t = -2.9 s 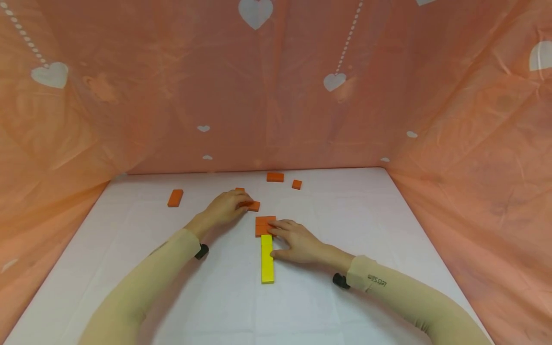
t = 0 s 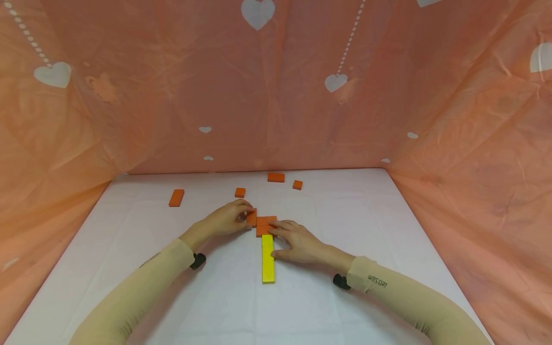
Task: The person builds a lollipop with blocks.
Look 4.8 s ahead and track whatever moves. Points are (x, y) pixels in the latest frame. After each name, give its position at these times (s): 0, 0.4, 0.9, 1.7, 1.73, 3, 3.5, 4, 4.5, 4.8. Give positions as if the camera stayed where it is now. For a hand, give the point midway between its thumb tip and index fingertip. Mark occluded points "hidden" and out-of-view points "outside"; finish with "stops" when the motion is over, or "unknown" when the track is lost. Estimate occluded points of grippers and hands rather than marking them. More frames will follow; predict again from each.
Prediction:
orange rectangular block: (276, 177) (276, 177) (276, 177) (276, 177) (276, 177) (275, 186) (284, 197) (288, 215) (284, 216) (281, 216)
left hand: (250, 220) (250, 220) (250, 221) (264, 243) (264, 243) unknown

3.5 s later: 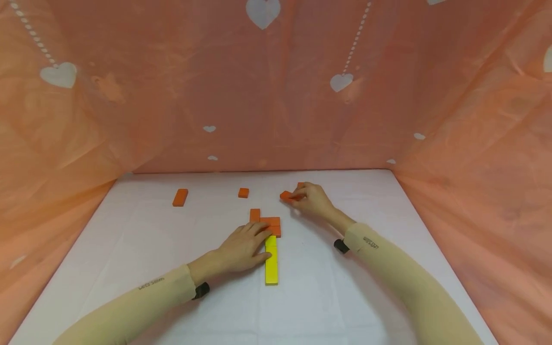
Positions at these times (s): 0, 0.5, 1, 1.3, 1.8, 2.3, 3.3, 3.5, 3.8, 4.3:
orange rectangular block: (288, 197) (292, 216) (288, 217) stops
right hand: (286, 200) (286, 219) (283, 219) (280, 220) (279, 220) (280, 220) (294, 189) stops

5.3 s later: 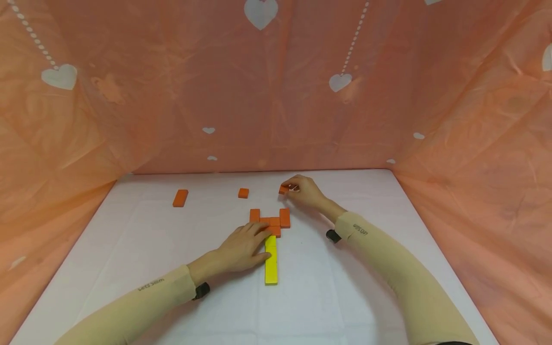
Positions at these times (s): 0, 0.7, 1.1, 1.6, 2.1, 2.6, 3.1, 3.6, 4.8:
small orange square block: (284, 190) (266, 205) (266, 207) (265, 209) stops
right hand: (281, 189) (263, 205) (262, 209) (261, 207) (261, 209) (260, 210) (260, 211) (260, 211) (245, 191)

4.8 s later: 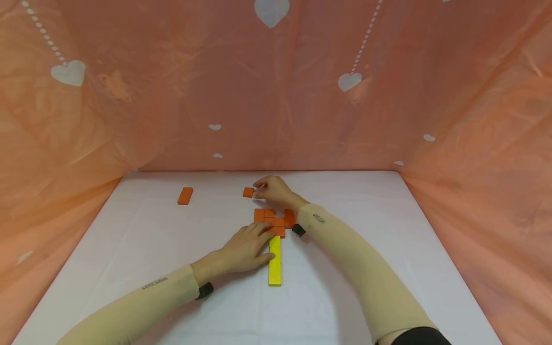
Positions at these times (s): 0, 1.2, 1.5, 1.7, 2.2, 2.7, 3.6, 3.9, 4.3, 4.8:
small orange square block: (248, 192) (248, 193) (248, 193) (250, 192) (260, 189) (274, 200) (279, 209) stops
right hand: (250, 191) (245, 194) (245, 193) (247, 192) (259, 189) (274, 200) (277, 211) (277, 212) (277, 213) (283, 210)

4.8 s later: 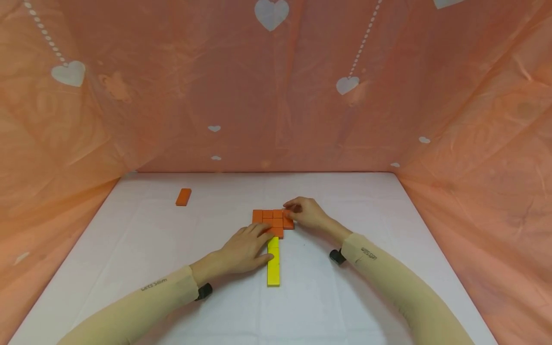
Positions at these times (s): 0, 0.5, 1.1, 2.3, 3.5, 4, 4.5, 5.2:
orange rectangular block: (184, 196) (184, 196) (184, 196) (184, 196) (184, 195) (184, 197) (189, 195) (236, 189)
left hand: (271, 247) (271, 246) (271, 246) (254, 223) (185, 196) (185, 197) (186, 196) (233, 191)
right hand: (281, 211) (281, 213) (281, 213) (279, 228) unknown

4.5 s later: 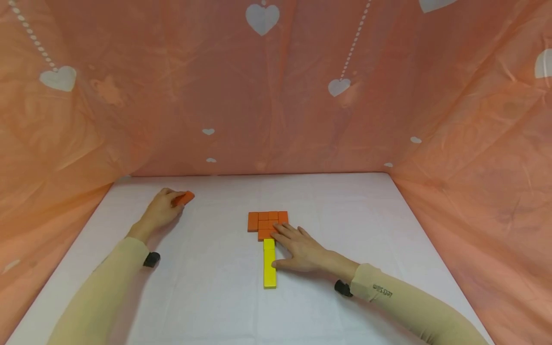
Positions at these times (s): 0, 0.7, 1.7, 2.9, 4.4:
orange rectangular block: (183, 198) (231, 192) (267, 201) (268, 204) (269, 207)
left hand: (180, 199) (228, 194) (261, 202) (263, 203) (264, 207)

